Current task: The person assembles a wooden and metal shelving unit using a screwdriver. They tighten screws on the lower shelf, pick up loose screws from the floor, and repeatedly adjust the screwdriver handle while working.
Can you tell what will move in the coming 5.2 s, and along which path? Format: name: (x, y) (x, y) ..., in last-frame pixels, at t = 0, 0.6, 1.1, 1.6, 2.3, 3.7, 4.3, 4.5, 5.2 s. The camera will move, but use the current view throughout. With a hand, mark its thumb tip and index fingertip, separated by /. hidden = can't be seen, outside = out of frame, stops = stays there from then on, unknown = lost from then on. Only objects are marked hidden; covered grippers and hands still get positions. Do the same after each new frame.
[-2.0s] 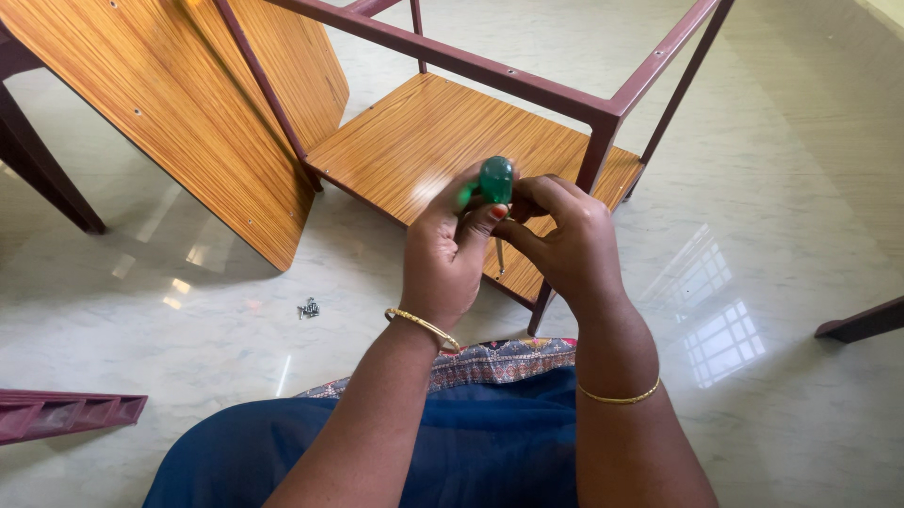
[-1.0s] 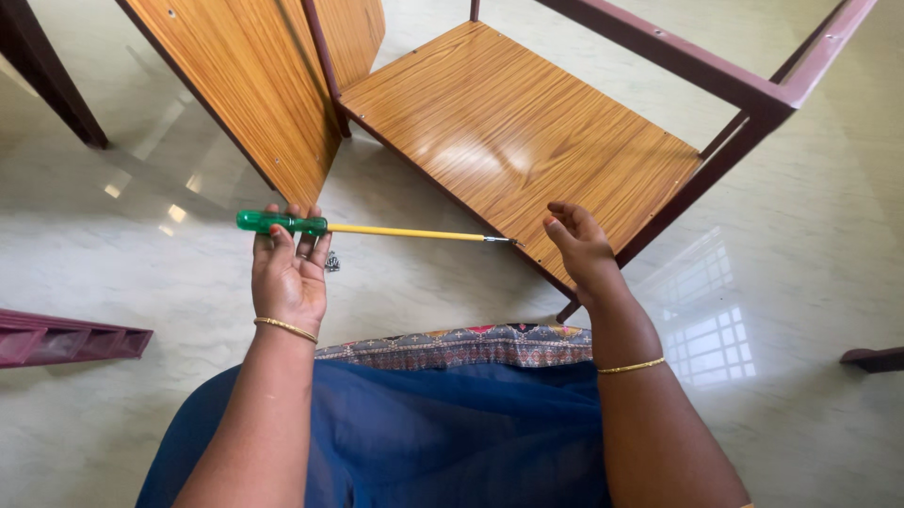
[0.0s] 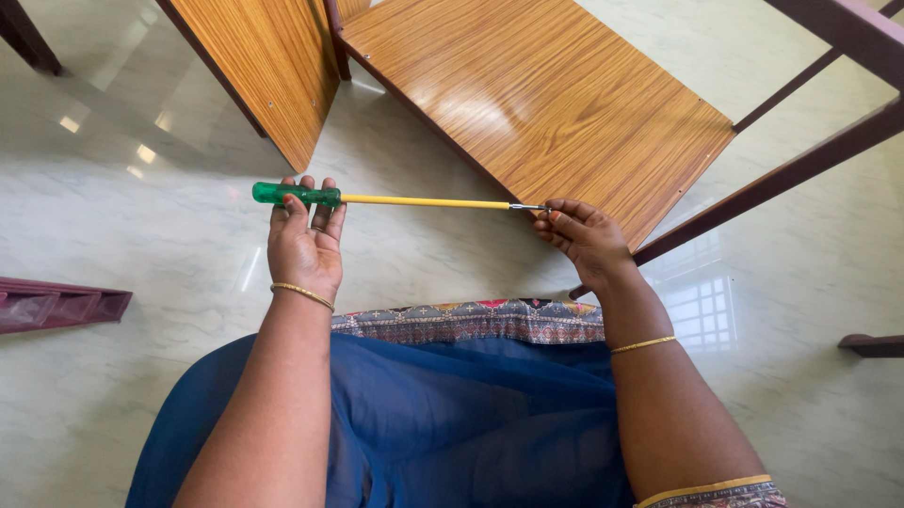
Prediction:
green-handled screwdriver with yellow shaft: (374, 199) (289, 221) (258, 232) (268, 226) (278, 162) outside outside outside (408, 4)
maroon metal table frame with wooden shelf: (551, 85) (551, 85) (551, 85) (551, 85) (551, 85) (647, 41) (647, 36) (641, 43) (626, 66)
left hand: (286, 195)/(289, 179) (222, 188)/(220, 173) (195, 190)/(198, 180) (220, 189)/(223, 179) (278, 92)/(261, 82) outside outside (401, 2)/outside (386, 35)/outside
right hand: (557, 211)/(549, 205) (526, 229)/(521, 221) (374, 240)/(367, 232) (354, 234)/(345, 223) (562, 68)/(562, 45) (750, 42)/outside (628, 33)/outside (635, 46)/outside (717, 52)/outside

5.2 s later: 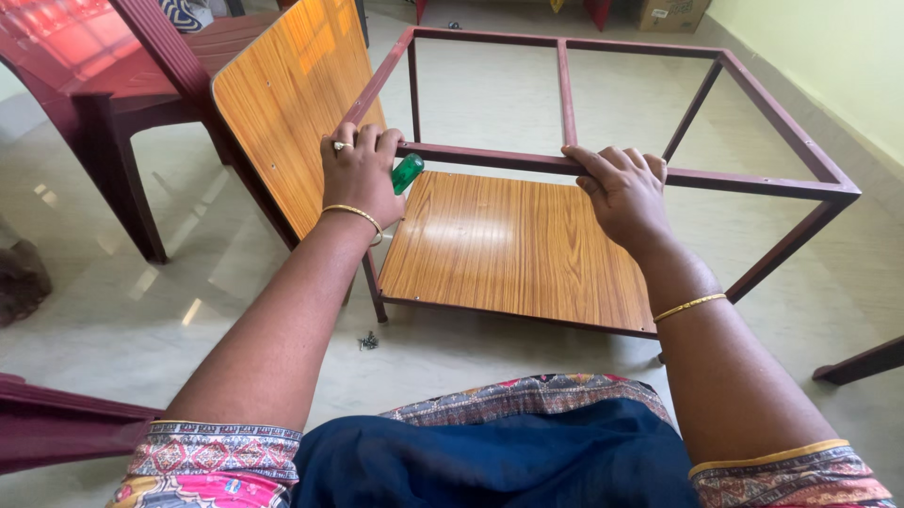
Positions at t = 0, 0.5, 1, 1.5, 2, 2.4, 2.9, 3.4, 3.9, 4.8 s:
green-handled screwdriver with yellow shaft: (404, 176) (333, 188) (353, 184) (362, 220) (380, 259) (443, 327) (436, 286) (468, 271) (513, 291) (475, 354)
left hand: (392, 193)/(394, 142) (347, 184)/(308, 119) (371, 191)/(356, 139) (383, 225)/(373, 172) (418, 254)/(416, 218) (492, 358)/(497, 276) (410, 343)/(385, 285) (418, 316)/(393, 268) (466, 335)/(450, 294) (454, 322)/(461, 309)
right hand: (578, 179)/(569, 151) (570, 190)/(596, 138) (575, 196)/(615, 152) (606, 206)/(637, 139) (459, 280)/(474, 212) (434, 345)/(427, 321) (420, 308)/(421, 291) (444, 289)/(447, 273) (493, 306)/(494, 284) (455, 345)/(449, 328)

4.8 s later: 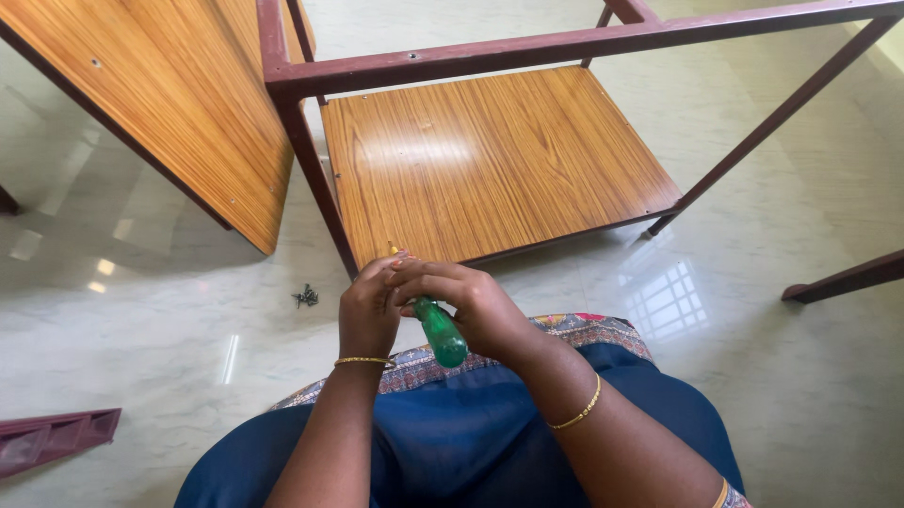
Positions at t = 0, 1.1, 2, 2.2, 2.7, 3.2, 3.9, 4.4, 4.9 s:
green-handled screwdriver with yellow shaft: (432, 319) (454, 344) (468, 269) (458, 235) (453, 211) (445, 216) (449, 220) (444, 206) (429, 203)
left hand: (406, 278)/(413, 261) (405, 281)/(402, 266) (404, 269)/(403, 258) (405, 260)/(403, 244) (413, 257)/(412, 244) (416, 259)/(414, 248) (417, 260)/(415, 251) (414, 261)/(417, 245) (447, 239)/(437, 166)
right hand: (405, 315)/(395, 296) (417, 337)/(397, 314) (429, 279)/(420, 260) (419, 253)/(415, 247) (429, 238)/(422, 228) (426, 243)/(421, 234) (429, 249)/(426, 238) (427, 238)/(425, 229) (419, 239)/(422, 231)

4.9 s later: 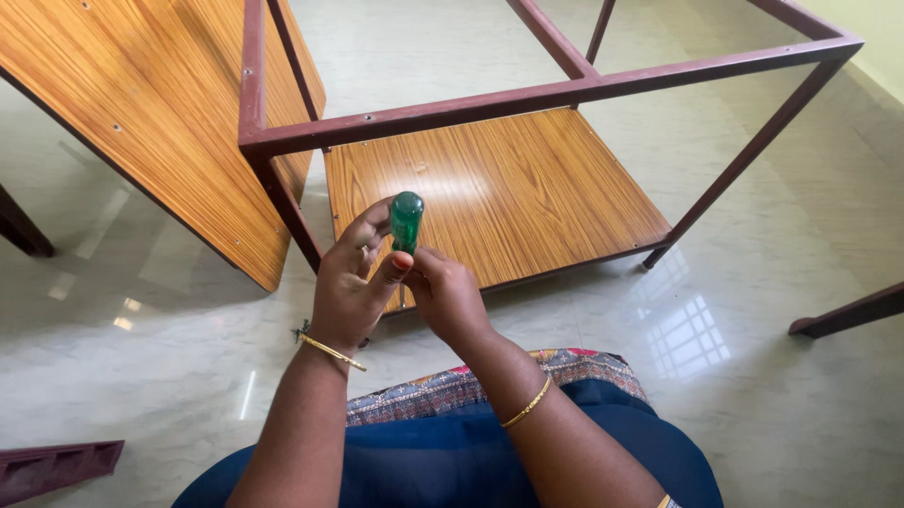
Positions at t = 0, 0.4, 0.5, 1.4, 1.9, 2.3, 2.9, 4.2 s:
green-handled screwdriver with yellow shaft: (405, 237) (386, 262) (391, 275) (395, 259) (391, 218) (404, 269) (417, 242) (416, 225)
left hand: (409, 267)/(406, 204) (420, 216)/(412, 248) (428, 207)/(392, 255) (387, 174)/(397, 227) (429, 199)/(432, 207) (463, 207)/(459, 260) (434, 153)/(431, 221) (427, 238)/(430, 184)
right hand: (403, 270)/(406, 263) (390, 288)/(390, 285) (392, 288)/(389, 279) (399, 265)/(399, 262) (402, 261)/(396, 249) (399, 281)/(395, 268) (407, 266)/(415, 266) (411, 253)/(416, 224)

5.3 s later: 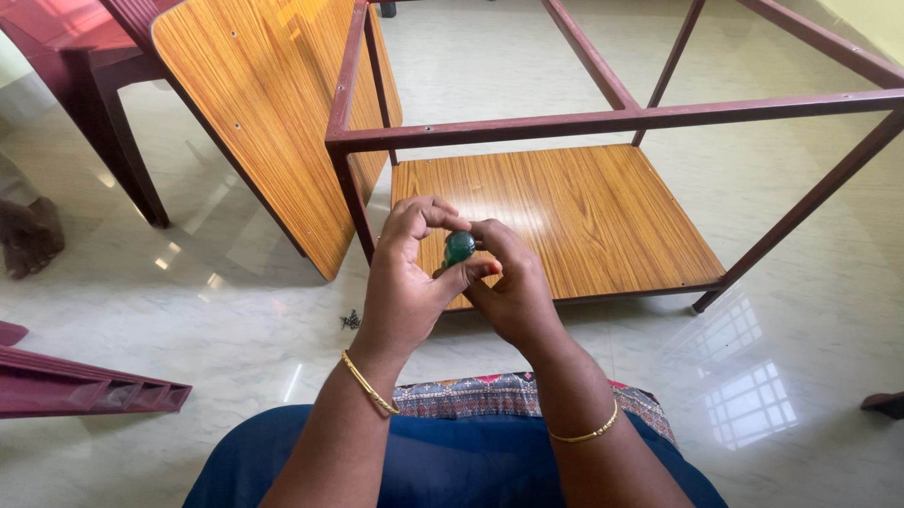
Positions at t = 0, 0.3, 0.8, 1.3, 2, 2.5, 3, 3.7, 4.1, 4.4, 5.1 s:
green-handled screwdriver with yellow shaft: (456, 254) (460, 236) (454, 241) (457, 241) (453, 239) (460, 242) stops
left hand: (498, 267)/(463, 225) (476, 254)/(473, 211) (462, 250)/(457, 202) (469, 257)/(456, 207) (468, 247)/(468, 211) (461, 249)/(460, 210) (468, 254)/(442, 217) (475, 265)/(454, 206) (481, 265)/(477, 207) stops
right hand: (455, 276)/(457, 227) (458, 261)/(466, 216) (459, 257)/(463, 220) (457, 261)/(465, 219) (456, 259)/(466, 216) (460, 256)/(473, 215) (461, 255)/(468, 221) (454, 264)/(461, 226) (466, 258)/(472, 218) stops

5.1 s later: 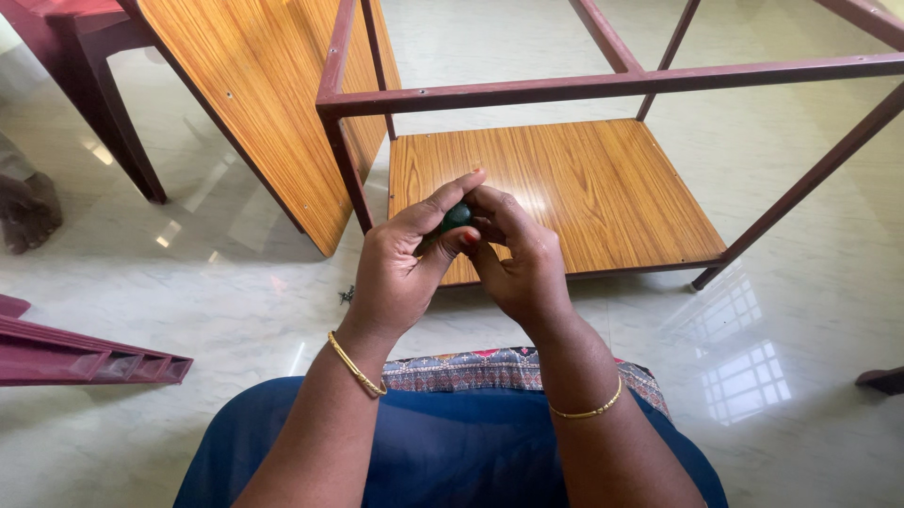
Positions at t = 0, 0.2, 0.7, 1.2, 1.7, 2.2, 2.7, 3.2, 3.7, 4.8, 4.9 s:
left hand: (481, 240)/(480, 179) (482, 239)/(480, 179) (480, 241)/(478, 184) (462, 225)/(475, 174) (459, 227)/(458, 183) (460, 230)/(458, 186) (458, 228)/(464, 181) (464, 230)/(466, 185) (462, 231)/(465, 184) (454, 223)/(466, 181) (452, 222)/(464, 177)
right hand: (464, 233)/(470, 190) (464, 234)/(471, 190) (463, 236)/(470, 190) (455, 235)/(469, 192) (455, 233)/(472, 195) (448, 239)/(482, 193) (462, 232)/(470, 173) (469, 227)/(467, 179) (466, 229)/(467, 182) (456, 226)/(480, 176) (457, 224)/(484, 176)

